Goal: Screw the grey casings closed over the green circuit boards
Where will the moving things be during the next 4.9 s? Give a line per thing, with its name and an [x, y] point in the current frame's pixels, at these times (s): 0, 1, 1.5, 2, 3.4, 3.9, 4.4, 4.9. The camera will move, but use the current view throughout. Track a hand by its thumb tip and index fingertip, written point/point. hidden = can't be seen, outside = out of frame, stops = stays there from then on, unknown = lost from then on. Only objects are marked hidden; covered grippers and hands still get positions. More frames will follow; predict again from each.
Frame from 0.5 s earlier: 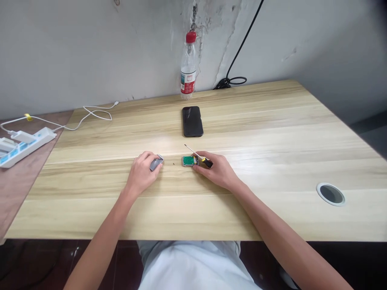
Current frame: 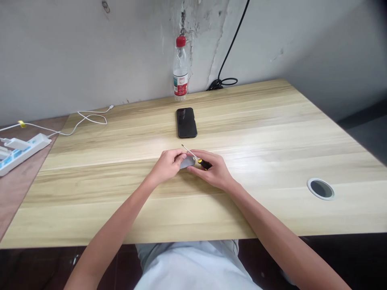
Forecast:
grey casing cover: [187, 162] [186, 160] [187, 160] [188, 159] [186, 160] [186, 160] [187, 162] [174, 164]
grey casing half with green circuit board: [189, 164] [186, 163] [188, 163] [188, 161] [186, 161] [186, 162] [187, 164] [174, 166]
left hand: [185, 156]/[190, 159] [183, 159]/[184, 159] [186, 166]/[184, 165] [186, 168]/[185, 161] [186, 167]/[182, 155] [186, 167]/[181, 157] [186, 166]/[181, 158] [178, 166]/[177, 163]
right hand: [189, 168]/[186, 156] [191, 162]/[189, 161] [191, 163]/[188, 163] [191, 161]/[186, 157] [188, 169]/[190, 162] [190, 170]/[189, 164] [189, 162]/[191, 161] [185, 168]/[185, 167]

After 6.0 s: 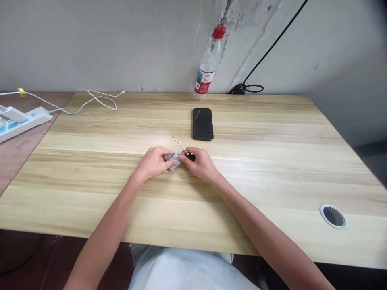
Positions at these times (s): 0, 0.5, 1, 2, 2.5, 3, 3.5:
black and yellow screwdriver: [187, 154] [183, 152] [191, 143] [218, 124] [189, 130] [185, 134] [182, 136]
right hand: [179, 155]/[181, 160] [179, 158]/[185, 161] [180, 146]/[185, 150] [203, 112]/[202, 124] [195, 99]/[191, 132] [184, 109]/[180, 135] [177, 137]/[172, 139]

